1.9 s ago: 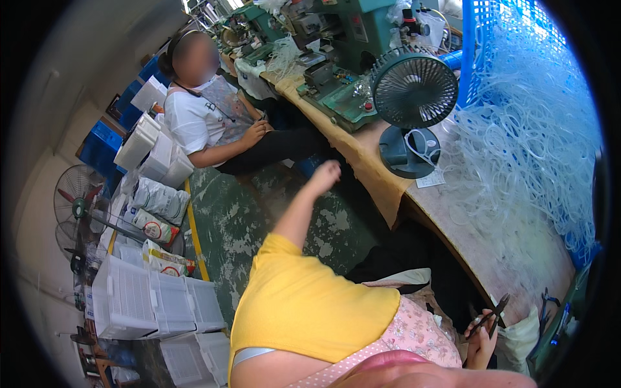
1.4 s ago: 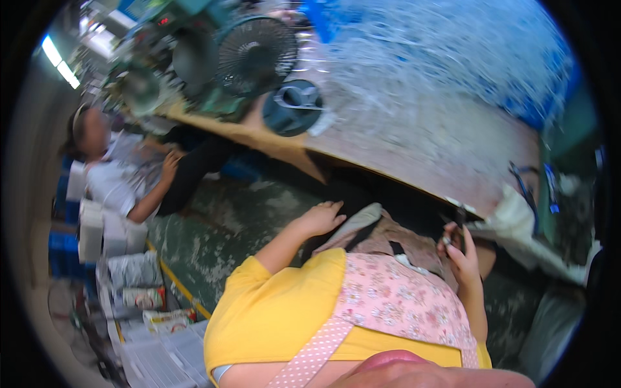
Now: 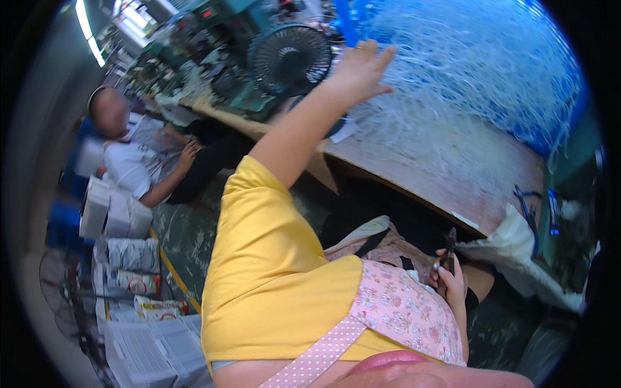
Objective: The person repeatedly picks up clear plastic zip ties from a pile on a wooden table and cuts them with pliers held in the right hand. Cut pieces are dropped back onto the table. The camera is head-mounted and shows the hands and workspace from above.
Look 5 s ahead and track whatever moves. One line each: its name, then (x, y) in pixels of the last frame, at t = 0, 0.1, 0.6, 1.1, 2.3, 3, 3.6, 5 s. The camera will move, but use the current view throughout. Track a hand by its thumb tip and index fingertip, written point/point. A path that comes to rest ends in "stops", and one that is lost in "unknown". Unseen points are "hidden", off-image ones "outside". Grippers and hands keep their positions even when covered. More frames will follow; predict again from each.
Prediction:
black-handled cutting pliers: (449, 254) (450, 250) (449, 248) (451, 248) (492, 245) (458, 232) (473, 244) (430, 233)
clear plastic eyeglass frame: hidden hidden hidden (371, 61) (458, 189) (443, 199) (436, 237) (415, 158)
left hand: (389, 85)/(394, 49) (388, 87)/(398, 44) (388, 66)/(362, 28) (370, 67)/(363, 60) (451, 219)/(454, 188) (437, 195)/(443, 179) (435, 228)/(442, 251) (409, 175)/(419, 129)
right hand: (438, 270)/(439, 252) (441, 267)/(440, 249) (440, 265)/(439, 247) (442, 265)/(441, 247) (470, 232)/(478, 227) (436, 238)/(443, 225) (468, 266)/(463, 245) (433, 260)/(436, 226)

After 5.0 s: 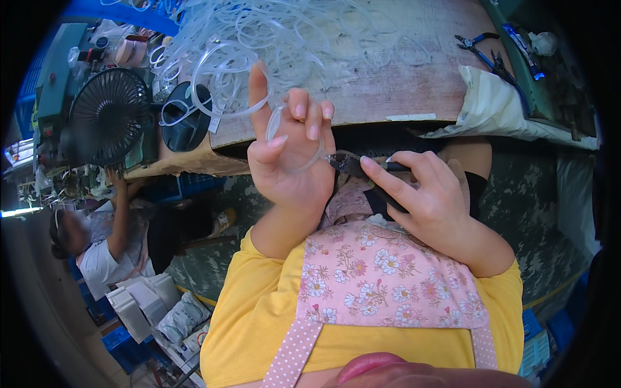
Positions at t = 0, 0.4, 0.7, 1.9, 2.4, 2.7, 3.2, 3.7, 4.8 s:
black-handled cutting pliers: (369, 173) (382, 165) (375, 175) (373, 186) (385, 190) (398, 175) (409, 182) (421, 155) (453, 139)
clear plastic eyeglass frame: (267, 112) (299, 107) (300, 106) (285, 121) (323, 121) hidden hidden hidden hidden
left hand: (267, 147)/(252, 66) (283, 120)/(302, 59) (281, 126)/(299, 57) (247, 111)/(277, 61) (323, 131)/(337, 86) (319, 30)/(317, 14) (290, 5)/outside outside (438, 67)/(400, 31)
right hand: (395, 197)/(366, 166) (403, 183)/(381, 148) (398, 200)/(372, 167) (395, 213)/(371, 178) (409, 215)/(386, 178) (408, 213)/(397, 167) (416, 216)/(411, 164) (418, 194)/(422, 131) (447, 175)/(446, 124)

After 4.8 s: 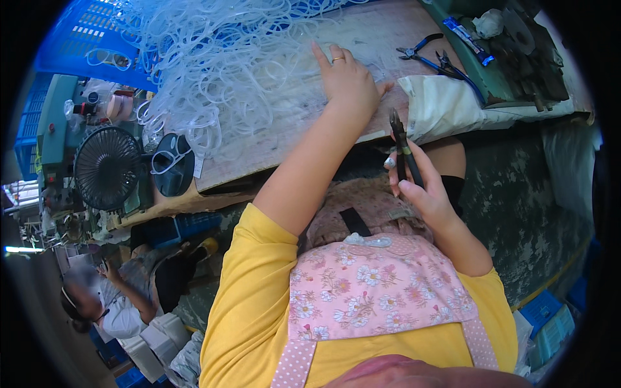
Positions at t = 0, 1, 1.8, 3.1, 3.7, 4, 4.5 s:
black-handled cutting pliers: (403, 149) (344, 188) (333, 189) (335, 205) (361, 207) (353, 210) (359, 175)
clear plastic eyeglass frame: hidden (275, 123) (269, 134) (252, 155) (344, 160) hidden hidden
clear plastic eyeglass frame: hidden hidden hidden hidden hidden (288, 33) (280, 112)
left hand: (386, 84)/(346, 59) (225, 149)/(259, 103) (230, 154)/(257, 114) (224, 145)/(234, 104) (323, 159)/(331, 132) (308, 50)/(299, 46) (240, 95)/(258, 86)
right hand: (400, 185)/(396, 137) (359, 219)/(340, 163) (366, 206)/(327, 185) (361, 228)/(329, 197) (385, 232)/(353, 195) (376, 237)/(350, 198) (375, 203)/(356, 157)

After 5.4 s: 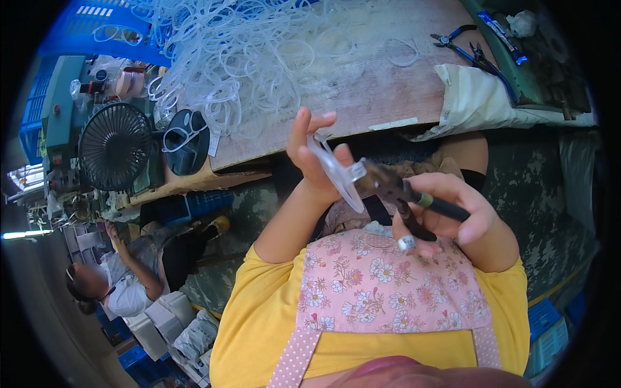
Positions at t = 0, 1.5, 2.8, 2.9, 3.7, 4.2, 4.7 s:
black-handled cutting pliers: (406, 197) (401, 167) (394, 113) (403, 125) (436, 87) (356, 184) (356, 186)
clear plastic eyeglass frame: (335, 172) (307, 115) (357, 83) (356, 94) (306, 108) (260, 126) (263, 127)
left hand: (358, 155)/(299, 123) (288, 125)/(314, 80) (356, 72)/(369, 65) (354, 87)/(364, 73) (295, 123)/(294, 82) (237, 147)/(244, 91) (243, 153)/(250, 89)
right hand: (467, 246)/(381, 179) (402, 195)/(392, 156) (387, 156)/(375, 108) (396, 153)/(391, 105) (444, 146)/(424, 77) (384, 211)/(353, 178) (385, 211)/(350, 181)

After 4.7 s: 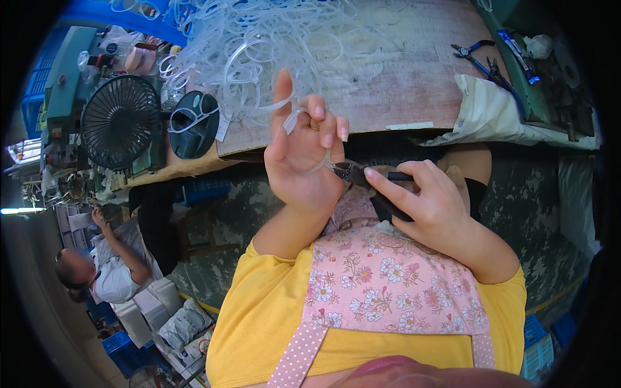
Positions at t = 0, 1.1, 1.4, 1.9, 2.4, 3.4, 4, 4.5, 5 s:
black-handled cutting pliers: (372, 182) (374, 178) (376, 179) (435, 169) (372, 184) (407, 180) (430, 153) (382, 175) (377, 178)
clear plastic eyeglass frame: (288, 112) (318, 103) (356, 106) (302, 107) (289, 119) hidden hidden hidden hidden
clear plastic eyeglass frame: hidden hidden hidden hidden hidden hidden outside (301, 103) (292, 112)
left hand: (266, 135)/(277, 72) (287, 109)/(322, 64) (307, 98)/(354, 79) (282, 114)/(284, 65) (247, 111)/(293, 63) (292, 67)/(307, 60) outside (299, 123)/(295, 57) (289, 140)/(286, 65)
right hand: (396, 210)/(368, 177) (402, 207)/(378, 177) (402, 205)/(378, 175) (420, 243)/(422, 143) (400, 210)/(375, 180) (419, 212)/(408, 168) (430, 200)/(428, 135) (400, 205)/(382, 164) (399, 207)/(376, 174)

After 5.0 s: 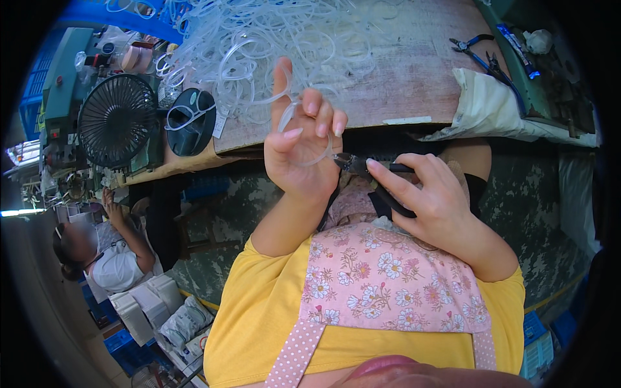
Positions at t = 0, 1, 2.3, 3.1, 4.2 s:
black-handled cutting pliers: (374, 173) (379, 171) (383, 185) (378, 181) (404, 189)
clear plastic eyeglass frame: (286, 107) (338, 95) (361, 104) (292, 114) (313, 85)
left hand: (283, 136)/(280, 60) (318, 108)/(358, 56) (319, 95)/(377, 77) (256, 96)/(295, 55) (323, 87)/(306, 53)
right hand: (397, 202)/(373, 169) (407, 200)/(382, 168) (408, 217)/(386, 173) (400, 207)/(378, 172) (413, 226)/(404, 170)

